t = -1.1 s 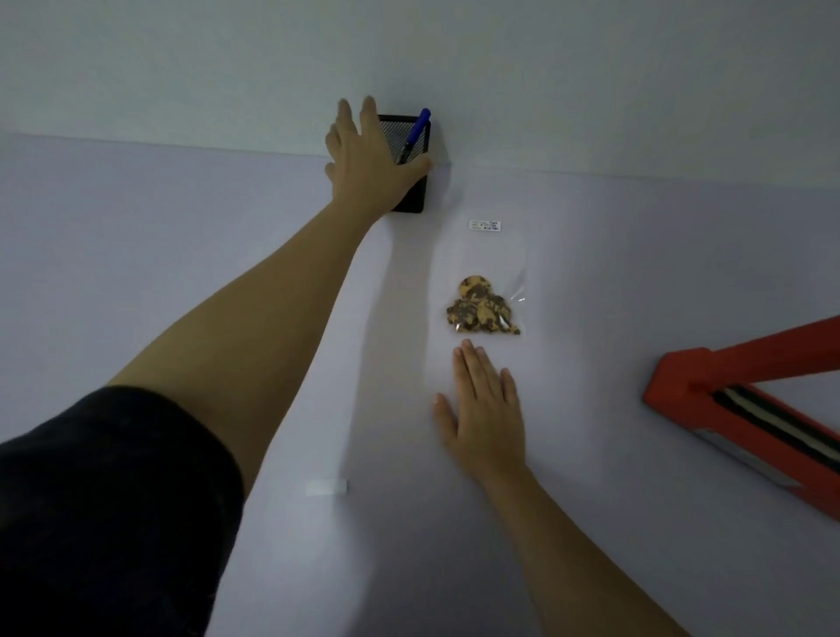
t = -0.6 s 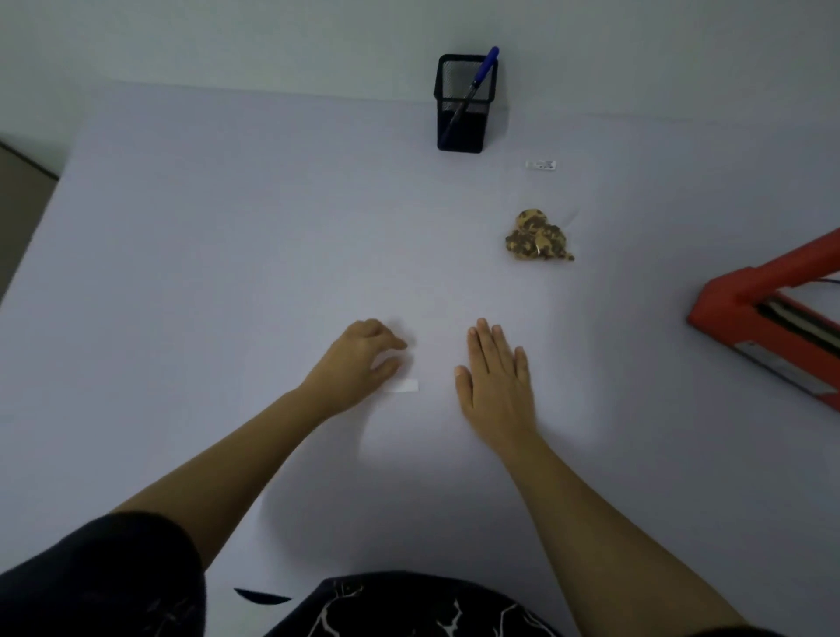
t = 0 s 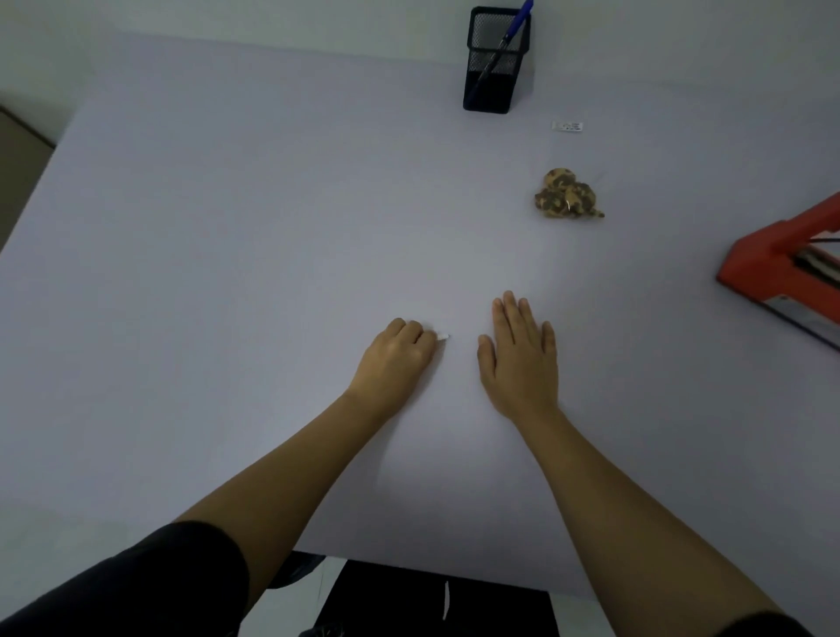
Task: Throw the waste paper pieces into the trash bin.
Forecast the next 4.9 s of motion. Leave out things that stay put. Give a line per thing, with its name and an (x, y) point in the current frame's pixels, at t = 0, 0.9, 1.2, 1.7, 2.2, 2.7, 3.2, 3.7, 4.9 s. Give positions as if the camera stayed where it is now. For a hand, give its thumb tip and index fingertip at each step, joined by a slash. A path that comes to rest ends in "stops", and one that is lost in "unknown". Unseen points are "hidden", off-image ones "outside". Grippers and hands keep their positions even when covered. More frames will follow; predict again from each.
small white paper strip: (440, 338) outside (249, 550) hidden hidden hidden hidden hidden hidden
red heat sealer: (798, 276) (798, 276) (798, 276) (798, 276) (798, 276) (798, 276) (798, 276) (798, 276) outside
left hand: (413, 355)/(413, 356) outside (247, 553)/(257, 556) (284, 515)/(288, 526) (194, 588)/(205, 592) outside unknown
right hand: (489, 336)/(503, 301) (217, 606)/(215, 566) (302, 509)/(313, 480) (323, 486)/(327, 474) (226, 553)/(246, 515) unknown

